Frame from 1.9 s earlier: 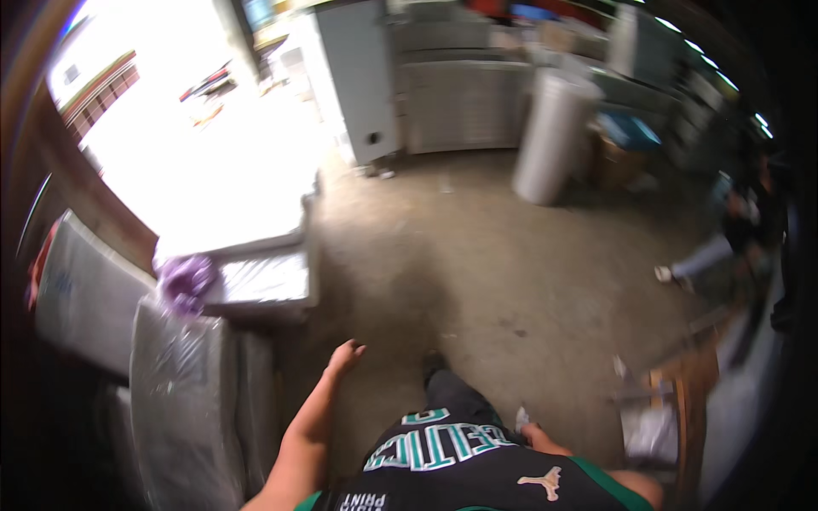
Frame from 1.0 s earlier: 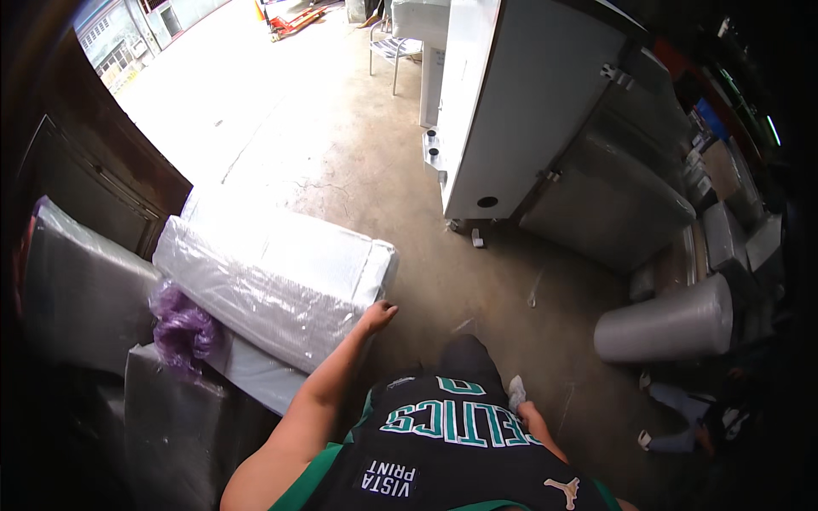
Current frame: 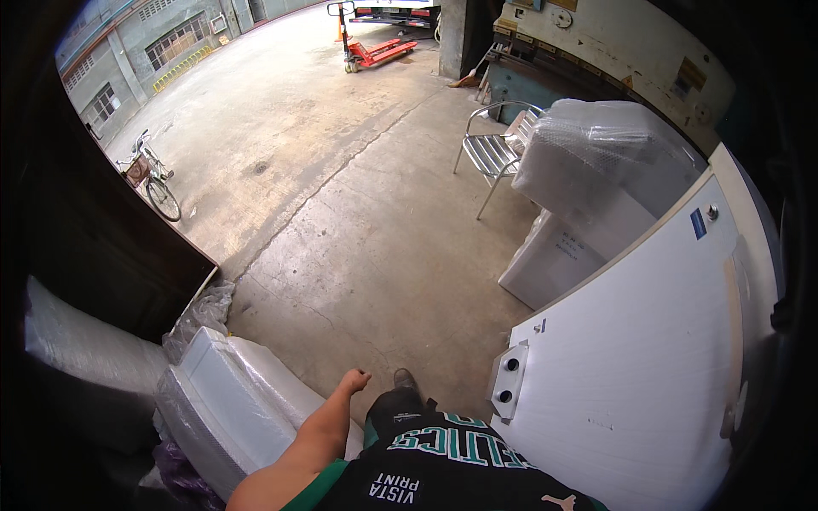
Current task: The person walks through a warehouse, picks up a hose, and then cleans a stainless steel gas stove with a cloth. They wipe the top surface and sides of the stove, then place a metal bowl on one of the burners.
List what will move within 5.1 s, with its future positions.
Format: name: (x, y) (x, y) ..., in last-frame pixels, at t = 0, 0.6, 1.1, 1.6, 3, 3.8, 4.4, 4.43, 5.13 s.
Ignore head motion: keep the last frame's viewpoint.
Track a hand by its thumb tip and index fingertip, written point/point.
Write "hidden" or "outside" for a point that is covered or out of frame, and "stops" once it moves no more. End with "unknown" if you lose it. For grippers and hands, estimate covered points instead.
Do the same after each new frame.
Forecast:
grey cleaning cloth: (525, 437) (471, 266) (410, 125) (413, 113) (411, 20) (428, 33) (437, 34) stops
metal tap handle: hidden hidden hidden hidden outside (460, 17) stops
left hand: (370, 374)/(364, 378) (332, 224)/(327, 232) (321, 174)/(320, 184) (339, 84)/(337, 88) (411, 19)/(413, 24) (429, 31)/(430, 34) (437, 32)/(437, 36) stops
right hand: (509, 455)/(509, 456) (468, 259)/(473, 262) (416, 118)/(424, 124) (421, 106)/(420, 114) (414, 15)/(413, 18) (460, 19)/(465, 20) (463, 20)/(464, 20) (462, 20)/(464, 20) (442, 33)/(439, 35)

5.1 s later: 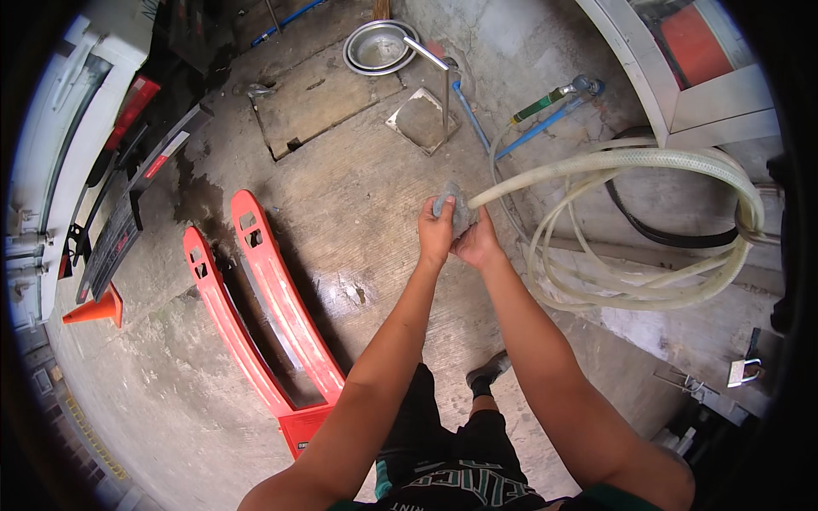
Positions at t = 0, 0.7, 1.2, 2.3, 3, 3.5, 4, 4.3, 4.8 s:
grey cleaning cloth: (452, 211) (460, 188) (463, 188) (459, 223) (459, 190) (455, 199) (472, 197) (475, 202) (504, 210)
left hand: (454, 200)/(453, 204) (476, 182)/(470, 202) (462, 184)/(461, 192) (458, 174)/(462, 185) (475, 189)/(472, 204) (460, 187)/(464, 196) (452, 186)/(475, 193) (464, 188)/(476, 186) (497, 184)/(508, 189)
right hand: (480, 202)/(451, 208) (475, 183)/(465, 185) (477, 184)/(458, 185) (472, 194)/(457, 196) (478, 185)/(462, 191) (460, 182)/(455, 186) (537, 172)/(533, 170) (582, 94)/(591, 71) (575, 84)/(584, 82)

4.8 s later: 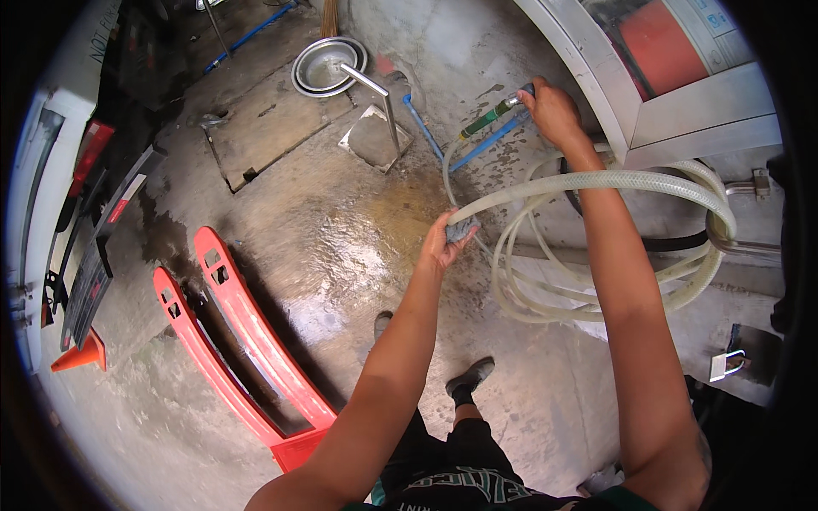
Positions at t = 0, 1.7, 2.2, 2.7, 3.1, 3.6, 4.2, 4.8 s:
grey cleaning cloth: (460, 230) (566, 359) (653, 374) (670, 371) (671, 376) (687, 389) (694, 380) (700, 385)
left hand: (450, 205)/(463, 208) (571, 360)/(565, 360) (654, 374)/(655, 369) (674, 368)/(675, 365) (677, 372)/(676, 367) (690, 386)/(690, 384) (696, 379)/(695, 377) (702, 384)/(701, 382)
right hand: (525, 94)/(535, 90) (540, 463)/(535, 460) (558, 477)/(555, 476) (598, 455)/(596, 453) (637, 449)/(635, 448) (641, 431)/(640, 430) (670, 426)/(668, 425) (672, 413)/(671, 413)

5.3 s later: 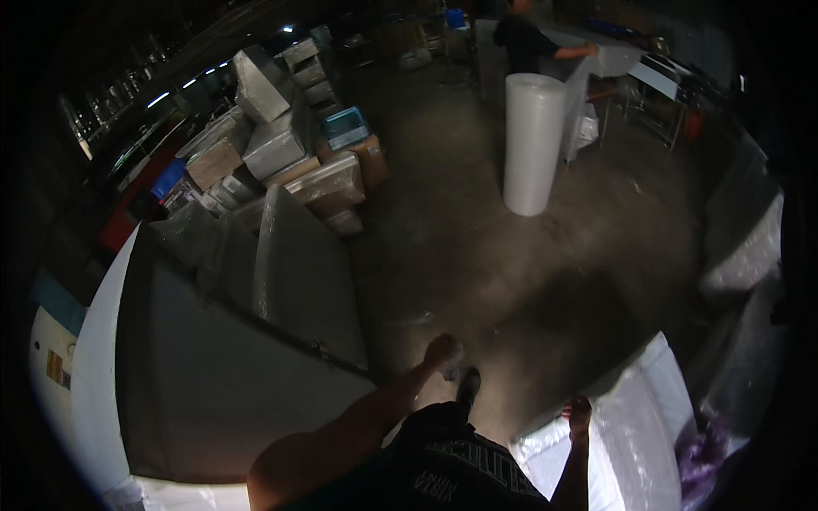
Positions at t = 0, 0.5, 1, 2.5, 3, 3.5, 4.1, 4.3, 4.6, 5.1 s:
grey cleaning cloth: (452, 362) (611, 293) (662, 182) (671, 84) (673, 79) (684, 77) (694, 79) (696, 79) (695, 77) (688, 79)
left hand: (459, 344)/(458, 344) (603, 298)/(603, 295) (642, 181)/(645, 192) (669, 79)/(671, 81) (676, 82)/(669, 74) (686, 81)/(682, 74) (695, 80)/(693, 76) (697, 81)/(694, 77) (700, 80)/(697, 76) (690, 80)/(685, 76)
right hand: (572, 398)/(569, 397) (610, 298)/(598, 288) (658, 176)/(659, 172) (704, 173)/(703, 176) (709, 176)/(707, 177) (723, 148)/(723, 148) (724, 153)/(724, 153) (724, 153)/(724, 153) (724, 135)/(723, 136) (718, 132)/(718, 133)

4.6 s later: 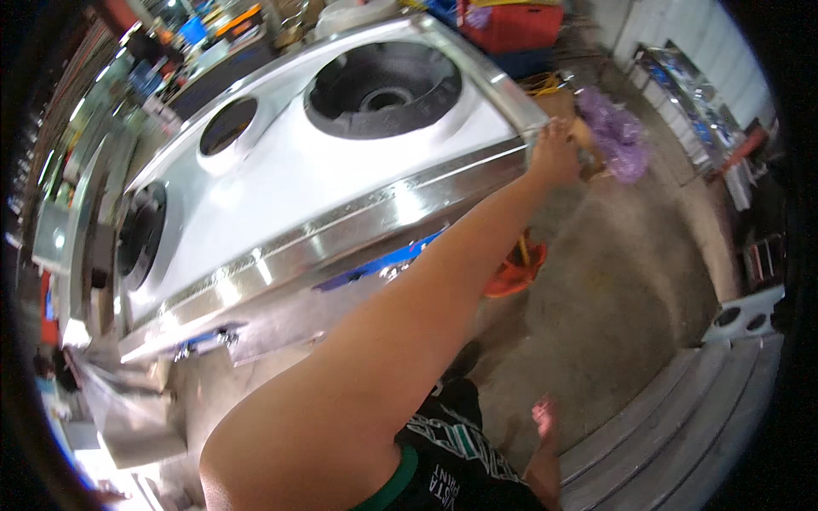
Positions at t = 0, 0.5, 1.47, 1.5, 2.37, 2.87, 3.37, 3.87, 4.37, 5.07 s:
grey cleaning cloth: (550, 138) (294, 261) (528, 156) (535, 153) (174, 325) (138, 348) (132, 346) (221, 287) (545, 150) (406, 211)
left hand: (578, 163)/(572, 128) (287, 280)/(269, 246) (544, 179)/(526, 144) (558, 173)/(539, 139) (179, 329)/(164, 319) (137, 340)/(139, 353) (138, 333)/(125, 347) (225, 297)/(207, 280) (559, 161)/(549, 132) (414, 241)/(404, 196)
right hand: (544, 400)/(541, 400) (524, 381)/(522, 383) (530, 402)/(525, 406) (534, 403)/(530, 408) (489, 344)/(490, 350) (461, 327)/(463, 330) (438, 323)/(441, 325) (497, 393)/(495, 396) (520, 390)/(517, 390) (536, 397)/(534, 400)

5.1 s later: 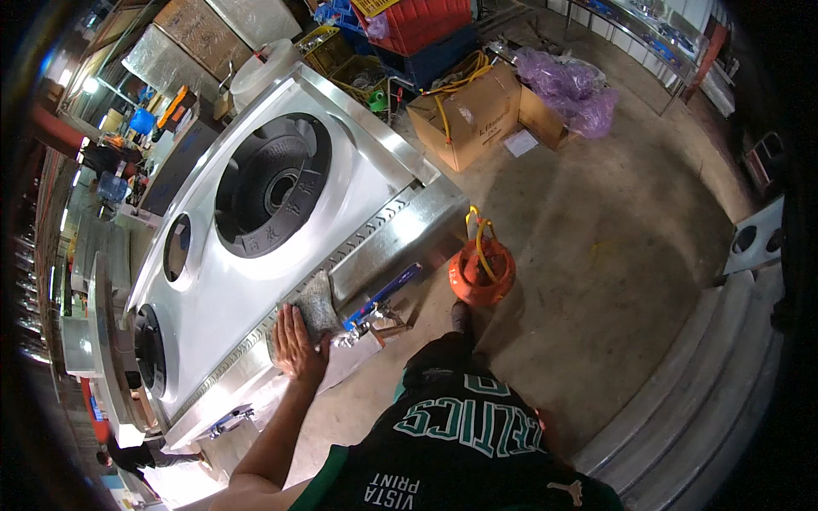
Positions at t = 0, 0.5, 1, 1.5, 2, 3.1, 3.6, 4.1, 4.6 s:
grey cleaning cloth: (311, 310) (441, 197) (524, 154) (508, 150) (346, 184) (349, 165) (346, 149) stops
left hand: (330, 330)/(300, 302) (489, 196)/(473, 165) (551, 176)/(533, 142) (382, 188)/(366, 180) (391, 224)/(376, 215) (389, 226)/(375, 222) (388, 223)/(381, 222) stops
right hand: (537, 403)/(535, 408) (525, 204)/(520, 211) (540, 163)/(512, 164) (509, 135)/(498, 135) (382, 194)/(373, 184) (364, 167)/(360, 158) (355, 152)/(352, 143) stops

